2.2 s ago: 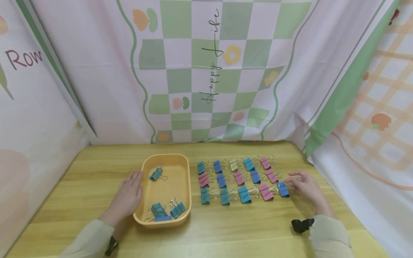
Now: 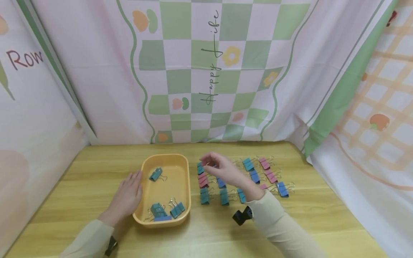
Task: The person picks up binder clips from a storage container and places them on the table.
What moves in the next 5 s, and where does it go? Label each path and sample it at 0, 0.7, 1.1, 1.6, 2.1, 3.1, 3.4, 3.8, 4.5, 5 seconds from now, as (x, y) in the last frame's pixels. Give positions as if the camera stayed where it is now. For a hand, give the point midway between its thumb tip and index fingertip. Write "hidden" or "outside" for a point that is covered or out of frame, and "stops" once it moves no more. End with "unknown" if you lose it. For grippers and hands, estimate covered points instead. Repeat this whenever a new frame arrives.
teal binder clip: (177, 210) (177, 210) (177, 210) (177, 210) (179, 213) (178, 187) (187, 184) (197, 185) (205, 210) (206, 215)
right hand: (210, 165) (182, 188) (177, 197) (177, 202) (179, 205) (188, 180) (199, 178) (211, 181) (217, 204) (219, 209)

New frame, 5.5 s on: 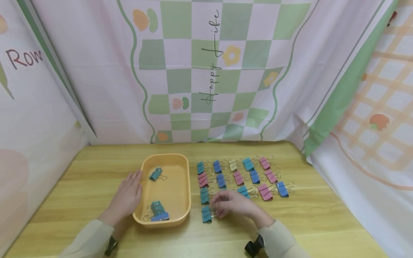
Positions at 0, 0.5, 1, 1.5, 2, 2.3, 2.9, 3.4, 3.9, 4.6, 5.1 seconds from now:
blue binder clip: (160, 217) (160, 217) (160, 217) (160, 217) (160, 217) (160, 217) (160, 218) (159, 218) (158, 217) (157, 207) (161, 195)
right hand: (221, 205) (211, 190) (185, 193) (168, 202) (164, 204) (164, 205) (164, 208) (164, 207) (165, 205) (171, 195) (178, 187)

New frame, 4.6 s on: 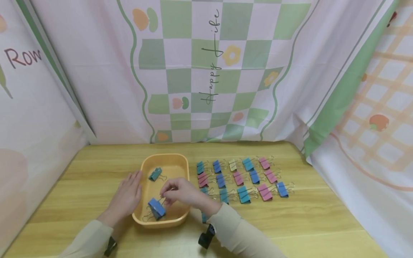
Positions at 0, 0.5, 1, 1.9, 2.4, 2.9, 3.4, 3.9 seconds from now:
blue binder clip: (157, 207) (161, 196) (169, 190) (192, 187) (204, 189) (219, 196) (225, 204) (226, 209)
right hand: (170, 195) (177, 187) (187, 182) (211, 180) (223, 183) (236, 190) (243, 199) (244, 203)

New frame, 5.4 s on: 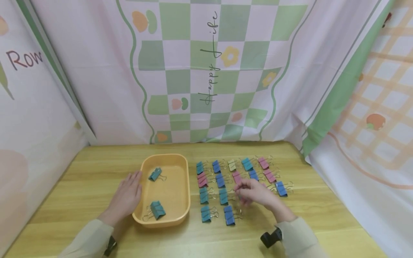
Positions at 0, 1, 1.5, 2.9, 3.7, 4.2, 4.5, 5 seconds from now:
teal binder clip: (158, 209) (158, 209) (158, 209) (156, 206) (160, 207) (162, 208) (165, 202) (176, 198)
right hand: (244, 192) (199, 179) (176, 188) (156, 213) (160, 212) (163, 203) (167, 195) (181, 188)

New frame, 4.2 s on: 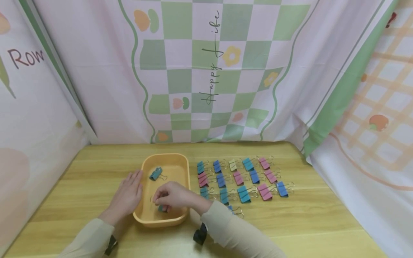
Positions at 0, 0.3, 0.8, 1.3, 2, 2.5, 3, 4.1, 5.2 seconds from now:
teal binder clip: (163, 208) (166, 201) (177, 198) (189, 192) (205, 186) (216, 187) (230, 190) (252, 211) (252, 213)
right hand: (163, 203) (168, 195) (182, 188) (197, 179) (216, 174) (230, 177) (248, 182) (266, 202) (258, 178)

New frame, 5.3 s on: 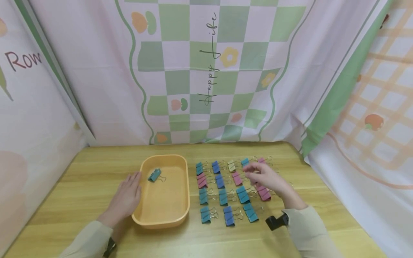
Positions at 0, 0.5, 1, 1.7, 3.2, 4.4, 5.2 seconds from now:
teal binder clip: (155, 175) (155, 175) (155, 175) (155, 175) (154, 176) (154, 169) (184, 162)
right hand: (252, 173) (223, 155) (196, 146) (168, 157) (161, 170) (165, 161) (197, 155)

